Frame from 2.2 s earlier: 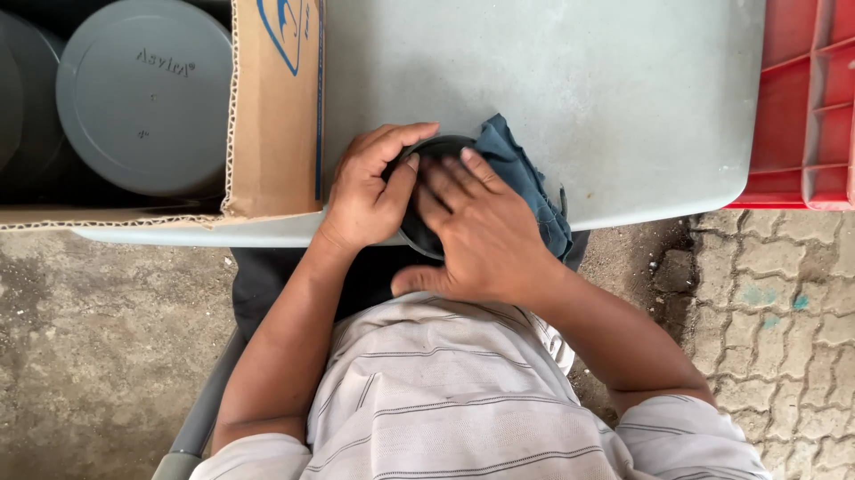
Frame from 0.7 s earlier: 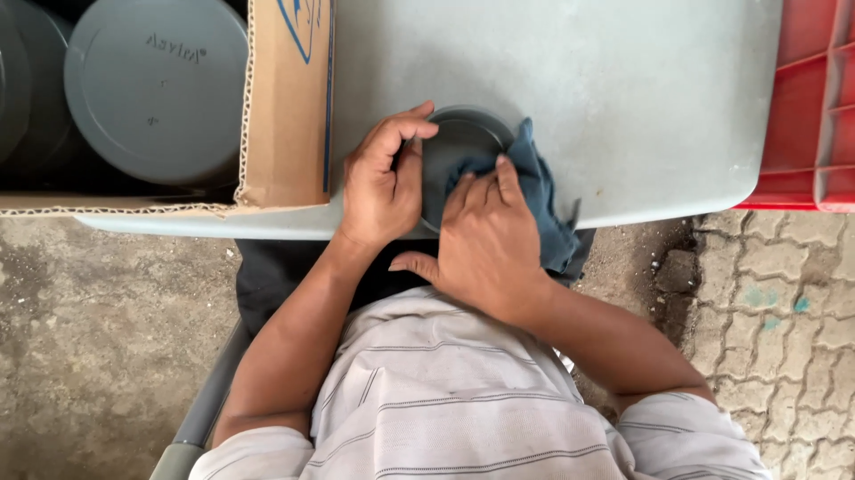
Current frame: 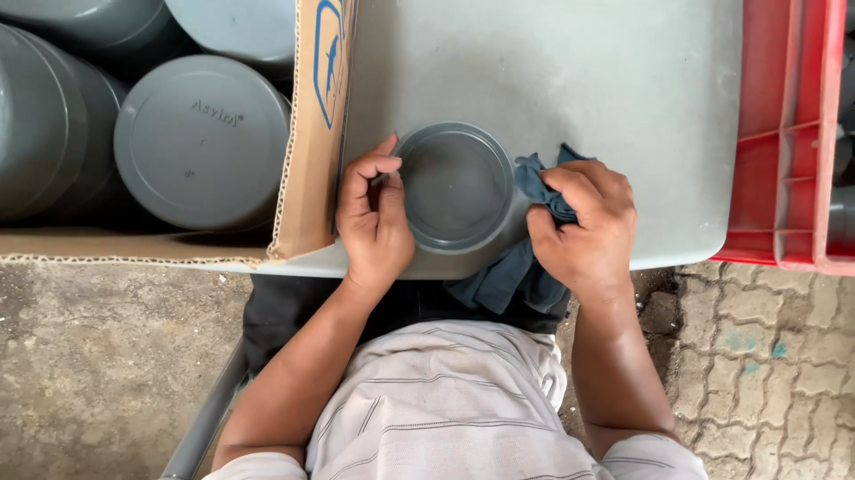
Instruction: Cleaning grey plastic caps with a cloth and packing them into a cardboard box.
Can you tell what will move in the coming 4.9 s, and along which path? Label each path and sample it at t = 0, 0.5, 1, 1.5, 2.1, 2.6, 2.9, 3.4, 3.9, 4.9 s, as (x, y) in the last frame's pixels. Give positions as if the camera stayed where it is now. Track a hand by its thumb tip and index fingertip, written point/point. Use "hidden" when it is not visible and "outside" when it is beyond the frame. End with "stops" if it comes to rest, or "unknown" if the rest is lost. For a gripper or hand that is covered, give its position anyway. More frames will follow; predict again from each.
grey plastic cap: (452, 187) (468, 166) (447, 140) (445, 121) (446, 94) (449, 70) (450, 69) (450, 65) (465, 31) (442, 24)
dark blue cloth: (529, 253) (530, 218) (497, 198) (508, 192) (513, 177) (510, 179) (505, 178) (504, 177) (513, 169) (518, 145)
left hand: (387, 175)/(396, 168) (407, 153)/(404, 135) (394, 142)/(407, 128) (471, 185)/(441, 126) (466, 157)/(465, 136) (447, 138)/(454, 116) (445, 132)/(442, 109) (447, 132)/(457, 123) (464, 93)/(469, 93) (456, 89)/(455, 83)
right hand: (543, 195)/(540, 174) (552, 137)/(545, 119) (501, 164)/(490, 138) (479, 179)/(475, 154) (485, 151)/(476, 134) (489, 133)/(483, 116) (475, 140)/(468, 123) (467, 147)/(458, 129) (498, 98)/(491, 82) (501, 72)/(498, 52)

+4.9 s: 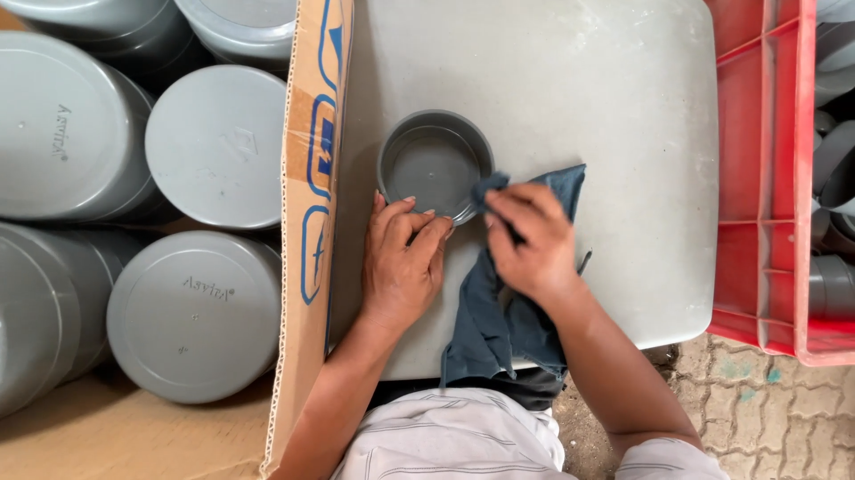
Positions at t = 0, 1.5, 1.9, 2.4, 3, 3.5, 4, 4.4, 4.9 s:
grey plastic cap: (434, 169) (456, 184) (455, 181) (450, 172) (437, 168) (436, 159) stops
dark blue cloth: (510, 288) (527, 267) (513, 290) (503, 293) (500, 289) (496, 287) (501, 283) (500, 281) (504, 276)
left hand: (448, 228)/(447, 223) (455, 242)/(461, 241) (458, 239)/(461, 237) (457, 233)/(456, 223) (445, 227)/(441, 211) (445, 222)/(430, 208) (436, 220)/(431, 205) (440, 223)/(430, 199) (436, 219)/(437, 207)
right hand: (492, 213)/(489, 199) (521, 169)/(518, 163) (471, 243)/(473, 239) (472, 229)/(468, 221) (465, 220)/(464, 208) (465, 212)/(465, 197) (483, 203)/(485, 191) (485, 203)/(485, 190) (496, 193)/(494, 179)

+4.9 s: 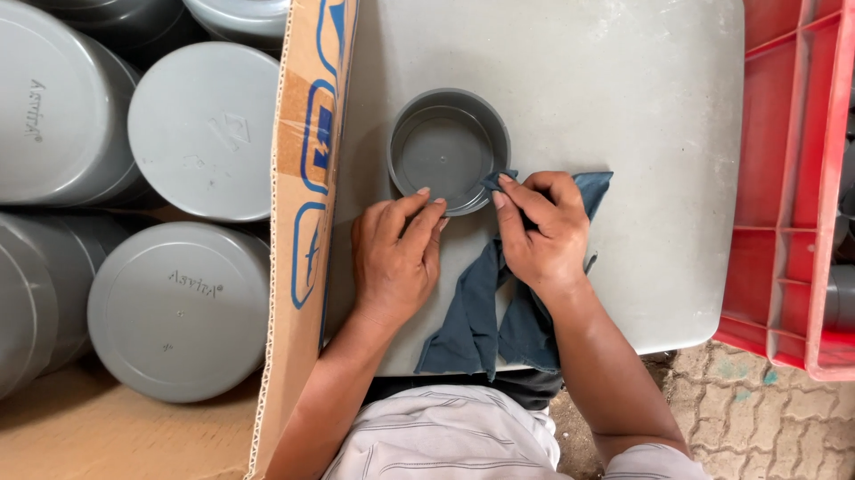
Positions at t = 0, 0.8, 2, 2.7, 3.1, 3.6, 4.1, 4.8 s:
grey plastic cap: (448, 152) (447, 151) (455, 160) (457, 155) (447, 161) (445, 155) (447, 167) (451, 171)
dark blue cloth: (510, 280) (502, 286) (514, 285) (511, 289) (506, 293) (507, 304) (517, 328) (516, 319)
left hand: (440, 218)/(442, 205) (439, 219)/(435, 192) (454, 223)/(456, 224) (448, 217)/(444, 205) (456, 221)/(452, 209) (451, 218)/(437, 206) (446, 233)/(444, 216) (448, 242)/(445, 225)
right hand: (505, 191)/(503, 177) (484, 205)/(482, 191) (498, 206)/(495, 192) (492, 211)/(489, 197) (473, 221)/(470, 207) (470, 227)/(460, 205) (476, 237)/(467, 223) (479, 248)/(474, 216)

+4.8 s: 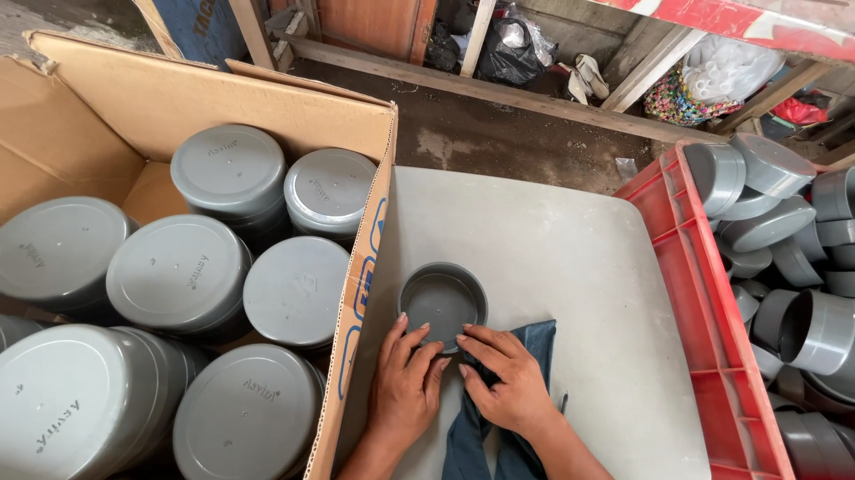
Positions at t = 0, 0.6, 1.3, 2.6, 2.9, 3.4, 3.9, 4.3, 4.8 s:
grey plastic cap: (442, 307) (439, 306) (441, 305) (445, 305) (444, 311) (443, 314) (438, 312) (461, 343) (462, 361)
left hand: (441, 358)/(439, 346) (446, 363)/(442, 343) (442, 356)/(431, 321) (448, 353)/(429, 317) (450, 360)/(453, 345) (448, 358)/(444, 352) (450, 357)/(435, 354) (440, 378)/(429, 364) (450, 415)/(411, 356)
right hand: (465, 364)/(459, 338) (462, 360)/(457, 337) (463, 366)/(459, 334) (478, 358)/(468, 332) (483, 351)/(475, 334) (484, 346)/(477, 334) (487, 341)/(477, 327) (468, 361)/(502, 305) (485, 369)/(511, 312)

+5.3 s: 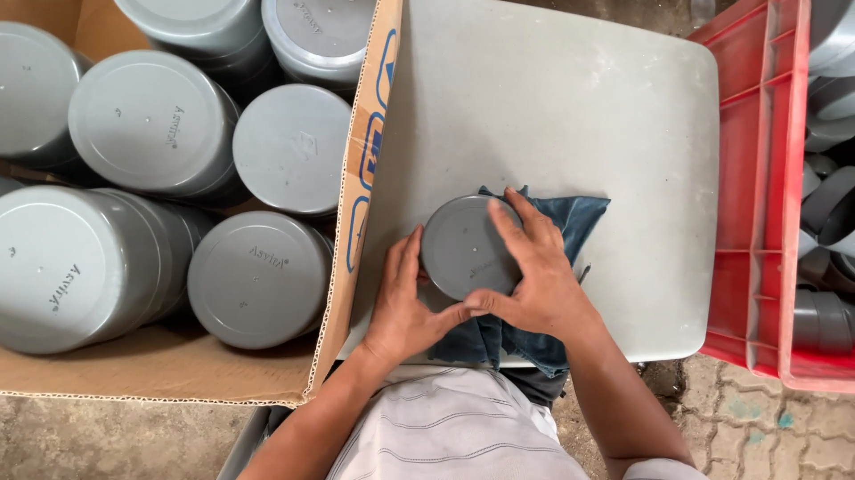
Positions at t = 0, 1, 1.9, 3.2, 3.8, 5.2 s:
grey plastic cap: (474, 248) (329, 219) (43, 169) outside outside outside
left hand: (479, 311)/(415, 228) (271, 393)/(97, 244) outside outside outside outside
right hand: (463, 307)/(497, 200) (328, 381)/(237, 195) outside outside outside outside

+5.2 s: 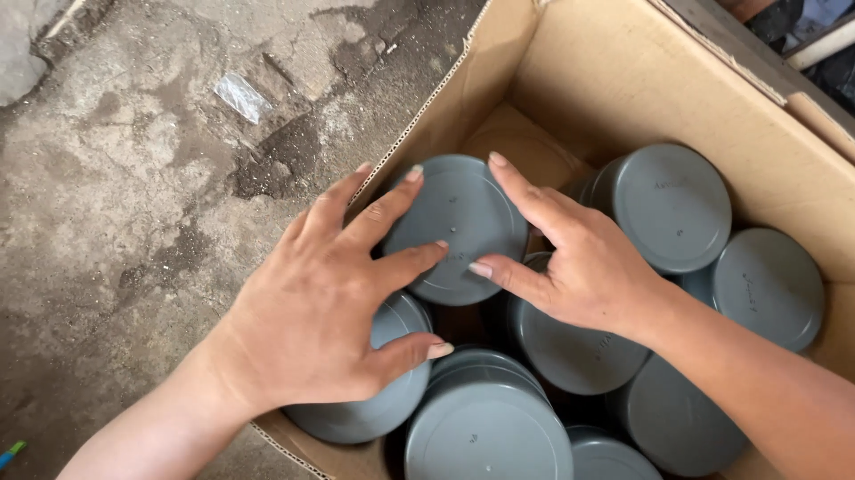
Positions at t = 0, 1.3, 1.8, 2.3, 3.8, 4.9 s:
left hand: (443, 351)/(446, 246) (468, 373)/(457, 255) outside/(563, 352) outside outside outside
right hand: (483, 269)/(497, 157) (491, 299)/(476, 207) (636, 416)/(624, 309) outside outside outside

